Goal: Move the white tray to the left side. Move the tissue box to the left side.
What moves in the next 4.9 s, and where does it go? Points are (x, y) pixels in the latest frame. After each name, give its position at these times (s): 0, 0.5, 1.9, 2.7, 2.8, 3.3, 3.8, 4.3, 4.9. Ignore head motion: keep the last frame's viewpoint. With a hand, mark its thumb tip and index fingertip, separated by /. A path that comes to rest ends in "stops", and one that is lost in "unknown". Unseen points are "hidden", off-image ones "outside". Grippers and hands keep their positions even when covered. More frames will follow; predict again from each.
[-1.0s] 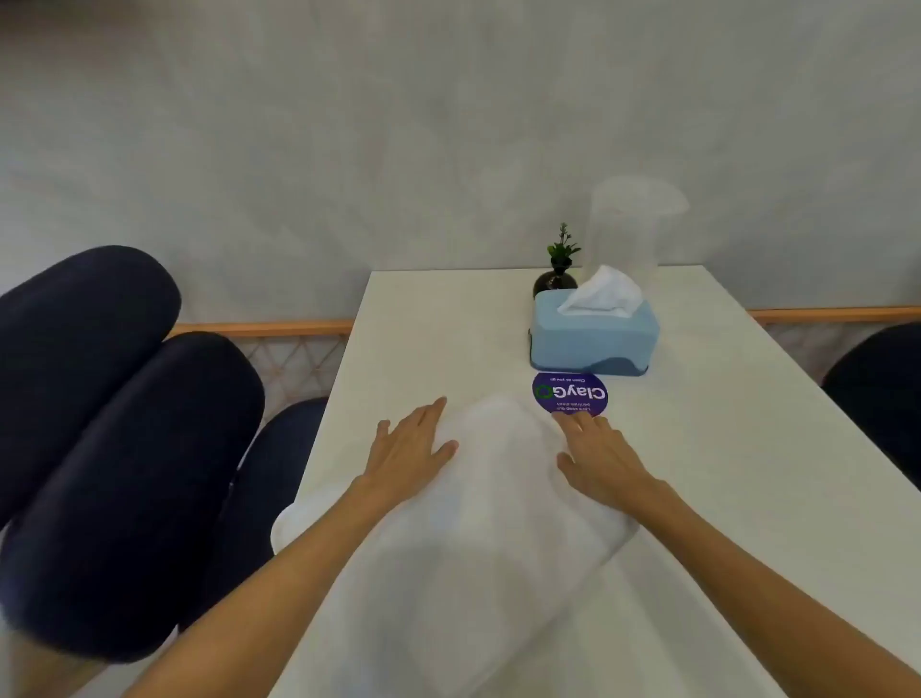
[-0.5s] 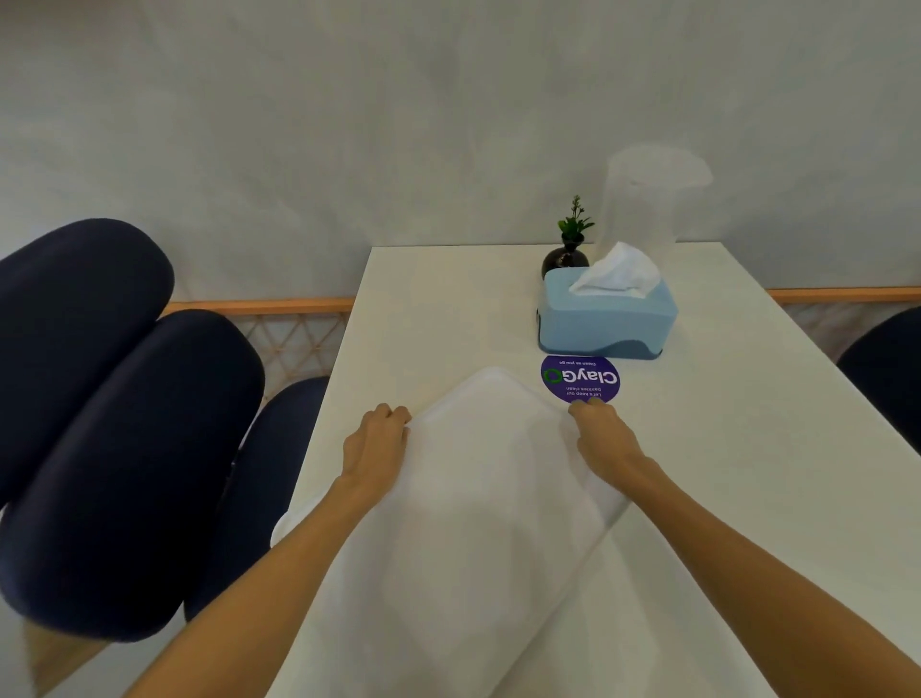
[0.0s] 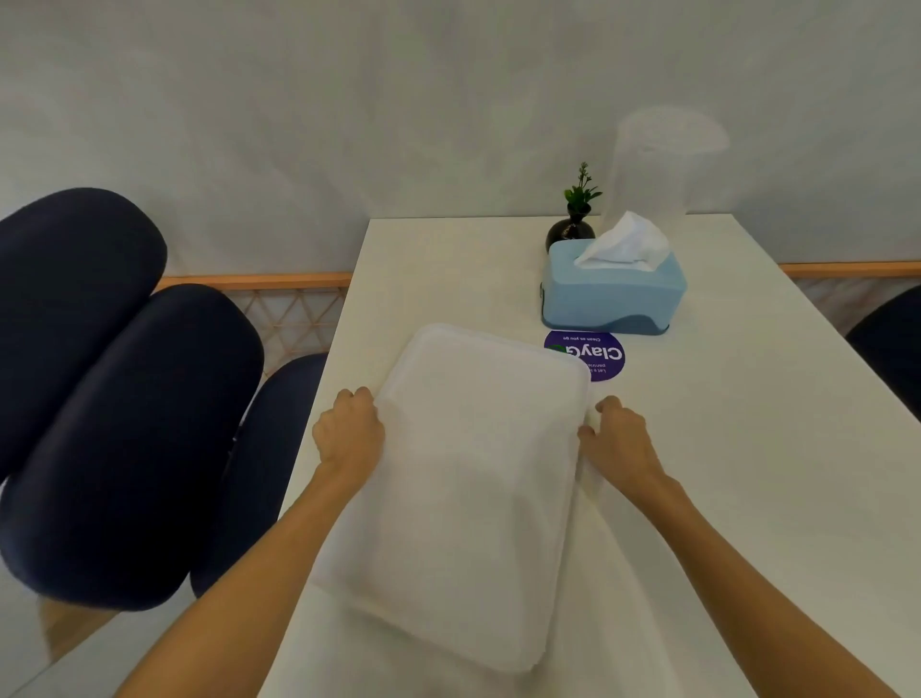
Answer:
white plastic tray: (463, 478) (460, 459) (429, 392) (437, 382) stops
light blue tissue box: (613, 286) (613, 286) (613, 286) (613, 286) (613, 286) (615, 284) (623, 267) (515, 224) (425, 229)
left hand: (367, 404)/(362, 407) (342, 434)/(339, 433) (333, 390)/(323, 378) (566, 275)/(548, 269) (562, 263)/(539, 266) (568, 263)/(567, 285) (568, 249)/(563, 263) (453, 203)/(448, 215) (377, 213)/(386, 228)
right hand: (585, 423)/(598, 414) (559, 435)/(558, 424) (532, 370)/(544, 363) (707, 287)/(701, 285) (701, 275)/(696, 279) (675, 269)/(656, 278) (682, 256)/(664, 254) (574, 217)/(563, 218) (466, 217)/(459, 224)

